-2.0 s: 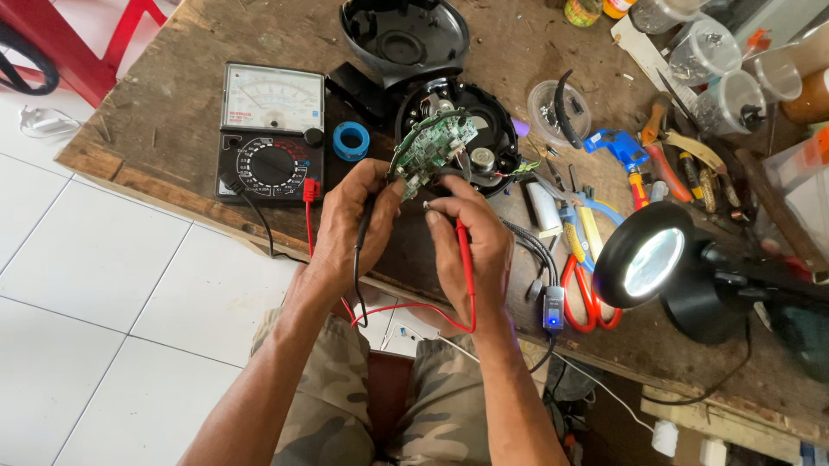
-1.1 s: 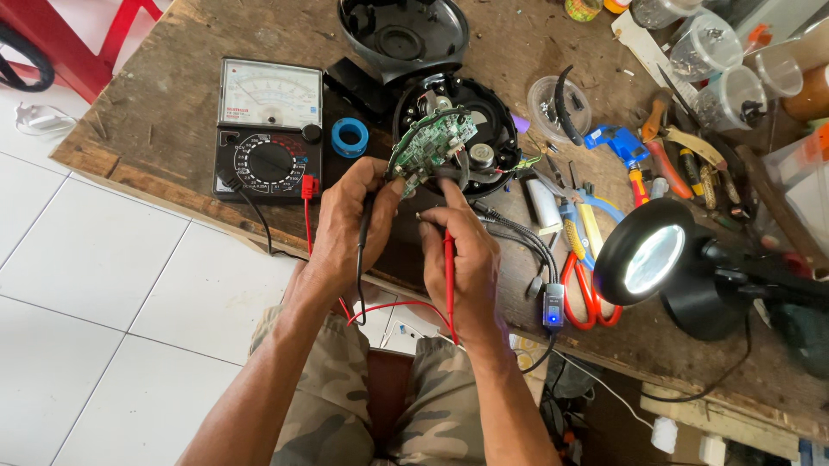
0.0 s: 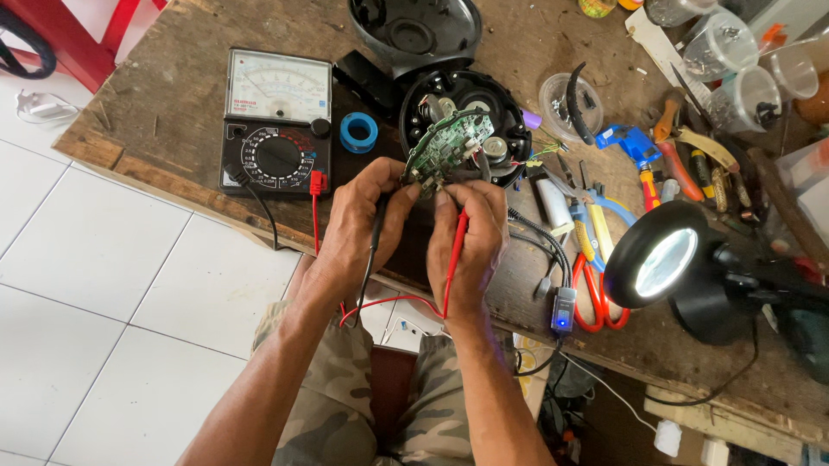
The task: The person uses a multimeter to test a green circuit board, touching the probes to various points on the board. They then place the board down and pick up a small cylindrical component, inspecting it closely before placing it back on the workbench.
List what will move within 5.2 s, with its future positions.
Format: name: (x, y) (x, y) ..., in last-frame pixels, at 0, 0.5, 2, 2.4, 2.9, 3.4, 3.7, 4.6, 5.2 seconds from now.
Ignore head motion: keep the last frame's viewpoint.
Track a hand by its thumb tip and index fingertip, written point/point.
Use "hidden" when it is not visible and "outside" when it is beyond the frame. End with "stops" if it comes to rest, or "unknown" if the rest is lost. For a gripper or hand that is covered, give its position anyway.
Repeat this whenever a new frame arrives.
green circuit board: (448, 145) (449, 145) (450, 146) (455, 148) (459, 148) (460, 150) (465, 157) (464, 156) (468, 166)
red multimeter probe: (457, 243) (457, 242) (488, 231) (506, 231) (512, 236) (514, 238) (512, 238) (506, 238) (497, 240)
black multimeter probe: (378, 223) (379, 223) (380, 225) (396, 231) (404, 235) (410, 242) (418, 256) (413, 261) (414, 262)
small cylindrical metal-tipped connector: (439, 185) (440, 184) (449, 186) (454, 184) (455, 186) (455, 188) (458, 190) (455, 190) hidden
left hand: (414, 188)/(419, 185) (413, 190)/(419, 186) (413, 191)/(418, 190) (425, 197)/(425, 193) (427, 196)/(428, 196) (433, 199)/(433, 202) (434, 208)/(436, 212) (431, 206)/(436, 201) (437, 213)/(449, 200)
right hand: (443, 194)/(443, 193) (442, 194)/(441, 193) (456, 192)/(450, 189) (461, 189)/(458, 189) (461, 191)/(459, 189) (463, 194)/(459, 194) (460, 193)/(456, 197) (461, 201)/(456, 202) (459, 202)/(450, 204)

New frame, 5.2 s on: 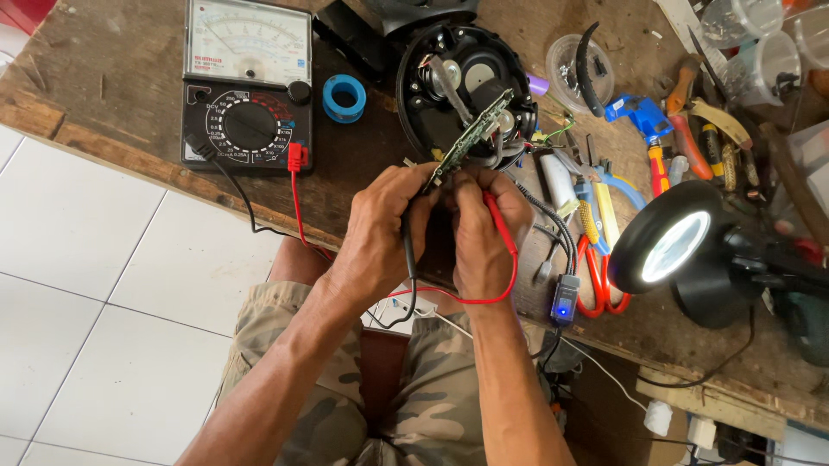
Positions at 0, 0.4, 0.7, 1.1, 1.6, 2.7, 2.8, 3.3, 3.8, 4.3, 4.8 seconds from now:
green circuit board: (470, 138) (494, 153) (492, 164) (495, 165) (465, 131) (464, 134) (444, 121) (452, 123) (445, 122) (451, 122) (494, 158)
red multimeter probe: (499, 221) (539, 251) (551, 266) (550, 266) (535, 269) (476, 230) (499, 234) (556, 260) (565, 270) (548, 262) (543, 262)
black multimeter probe: (408, 246) (427, 260) (437, 259) (439, 259) (436, 246) (442, 237) (434, 230) (425, 231) (415, 225) (411, 230) (435, 254)
left hand: (434, 192)/(448, 178) (434, 199)/(459, 161) (439, 208)/(467, 173) (440, 207)/(467, 168) (443, 187)/(446, 159) (440, 185)/(440, 173) (427, 171)/(428, 168) (430, 168)/(433, 157) (428, 166)/(428, 156) (432, 168)/(436, 151) (440, 204)/(466, 167)
right hand: (458, 179)/(448, 181) (512, 195)/(503, 186) (537, 197)/(503, 209) (518, 199)/(501, 207) (522, 198)/(502, 188) (453, 178)/(453, 184) (481, 187)/(478, 190) (534, 191)/(517, 185) (566, 202)/(545, 185) (543, 198)/(525, 188) (535, 197)/(517, 187)

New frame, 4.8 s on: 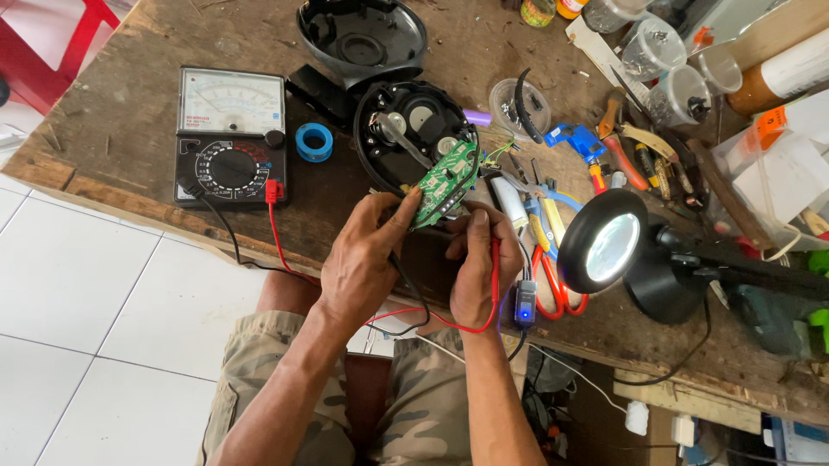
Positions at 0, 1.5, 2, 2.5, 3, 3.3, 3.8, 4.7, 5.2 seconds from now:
green circuit board: (446, 184) (398, 152) stops
red multimeter probe: (495, 269) (442, 282) (472, 324) outside (460, 464) (463, 456) (475, 443) (441, 465) (369, 419)
black multimeter probe: (399, 269) (356, 234) (354, 235) (293, 453) (292, 425) (293, 410) (304, 389) (310, 433) hidden
left hand: (400, 226)/(418, 192) (374, 198)/(371, 170) (370, 198)/(358, 163) (302, 391)/(317, 343) (287, 407)/(303, 361) (294, 393)/(304, 351) (304, 377)/(311, 336) (317, 409)/(325, 367) (355, 397)/(366, 359)
right hand: (480, 213)/(466, 207) (411, 228)/(408, 219) (466, 265)/(451, 246) (459, 439)/(471, 414) (456, 431)/(464, 404) (460, 425)/(468, 396) (470, 413)/(476, 384) (445, 429)/(453, 397) (391, 410)/(360, 357)

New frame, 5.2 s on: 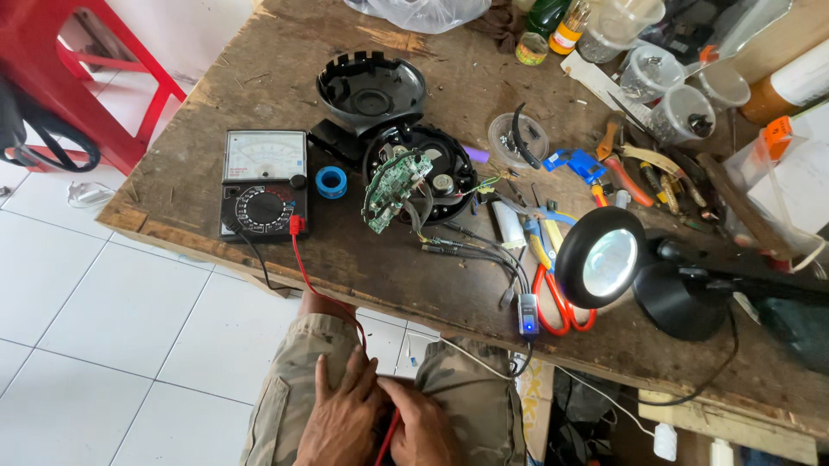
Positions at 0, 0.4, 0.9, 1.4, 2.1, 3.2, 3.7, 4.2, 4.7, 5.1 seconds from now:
red multimeter probe: (387, 438) (389, 407) (374, 409) (374, 384) stops
small cylindrical metal-tipped connector: (438, 242) (438, 242) (438, 242) (442, 230) (447, 212) (460, 216) (472, 227) (475, 227) (472, 225) hidden
left hand: (376, 417)/(386, 381) (388, 384)/(392, 370) (379, 393)/(391, 355) (381, 210)/(357, 174) (361, 197)/(368, 186) (355, 198)/(367, 184) (356, 198)/(368, 184) (355, 199)/(366, 185) (359, 199)/(371, 186) (373, 209)/(386, 190)
right hand: (408, 428)/(378, 377) (399, 392)/(385, 353) (416, 376)/(415, 333) (413, 226)/(419, 205) (450, 222)/(452, 212) (457, 232)/(461, 211) (459, 229)/(464, 216) (464, 222)/(461, 222) stops

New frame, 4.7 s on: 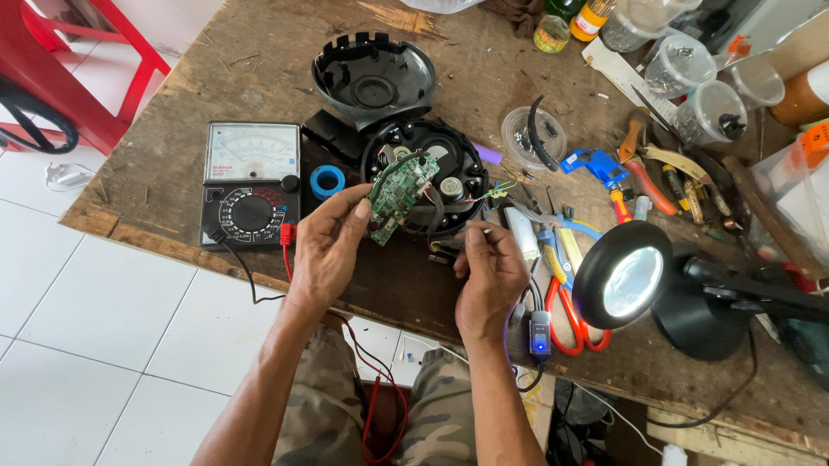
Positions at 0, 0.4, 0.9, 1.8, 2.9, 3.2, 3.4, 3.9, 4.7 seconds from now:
green circuit board: (400, 195) (409, 195) (433, 210) (439, 226) stops
left hand: (360, 203)/(373, 187) (376, 215)/(391, 193) (411, 252)/(412, 212) (423, 268)/(421, 207) (421, 272)/(405, 190) stops

